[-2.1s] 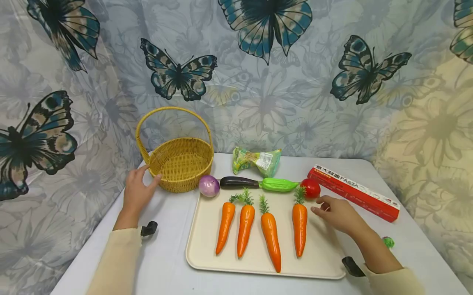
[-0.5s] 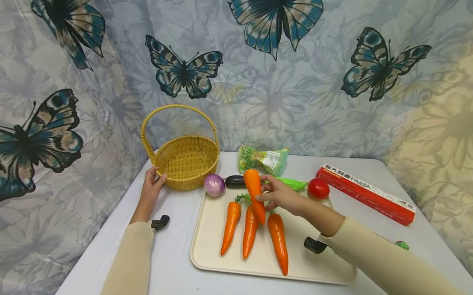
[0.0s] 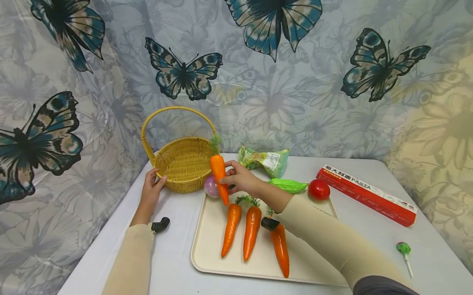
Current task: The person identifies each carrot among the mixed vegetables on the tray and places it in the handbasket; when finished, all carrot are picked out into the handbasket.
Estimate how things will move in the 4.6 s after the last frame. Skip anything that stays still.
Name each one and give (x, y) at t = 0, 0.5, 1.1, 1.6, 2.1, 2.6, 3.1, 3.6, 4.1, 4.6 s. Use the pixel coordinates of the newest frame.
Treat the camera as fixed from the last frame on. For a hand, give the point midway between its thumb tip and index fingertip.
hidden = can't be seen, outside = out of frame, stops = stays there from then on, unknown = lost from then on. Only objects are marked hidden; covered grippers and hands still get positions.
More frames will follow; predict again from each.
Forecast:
orange toy carrot: (220, 178) (194, 159) (181, 160) (180, 167) (191, 165) stops
right hand: (226, 174) (201, 156) (188, 157) (187, 163) (192, 159) (222, 165) (252, 184) (280, 204) (286, 225) (284, 234)

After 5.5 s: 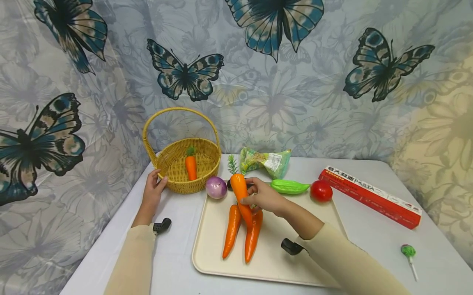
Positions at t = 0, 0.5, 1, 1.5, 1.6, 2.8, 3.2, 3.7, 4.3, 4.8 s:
large orange toy carrot: (242, 197) (216, 176) (198, 162) (187, 157) (186, 159) (178, 169) stops
right hand: (248, 192) (222, 173) (205, 159) (194, 154) (193, 156) (223, 163) (247, 179) (262, 204) (264, 219) (261, 218)

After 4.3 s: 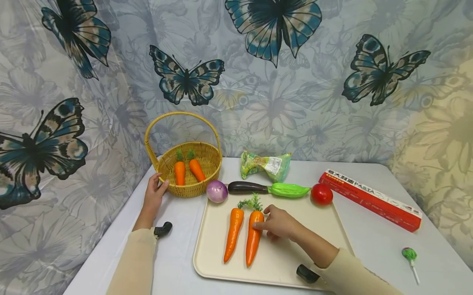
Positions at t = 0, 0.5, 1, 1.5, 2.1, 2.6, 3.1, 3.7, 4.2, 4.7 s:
orange toy carrot: (253, 236) (256, 234) (249, 217) (229, 195) (204, 167) (194, 159) (192, 161) (189, 171) stops
right hand: (265, 222) (262, 222) (252, 203) (231, 184) (208, 158) (200, 149) (198, 150) (199, 159) (218, 168) (242, 193)

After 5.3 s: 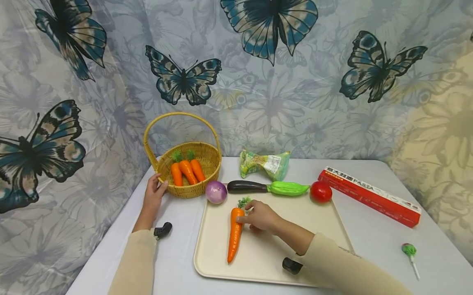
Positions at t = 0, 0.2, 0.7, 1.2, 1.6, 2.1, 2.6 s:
slim orange toy carrot: (236, 232) (233, 234) (235, 231) (230, 210) (217, 184) (204, 155) (201, 155)
right hand: (246, 217) (240, 223) (239, 219) (235, 199) (221, 178) (209, 150) (207, 149)

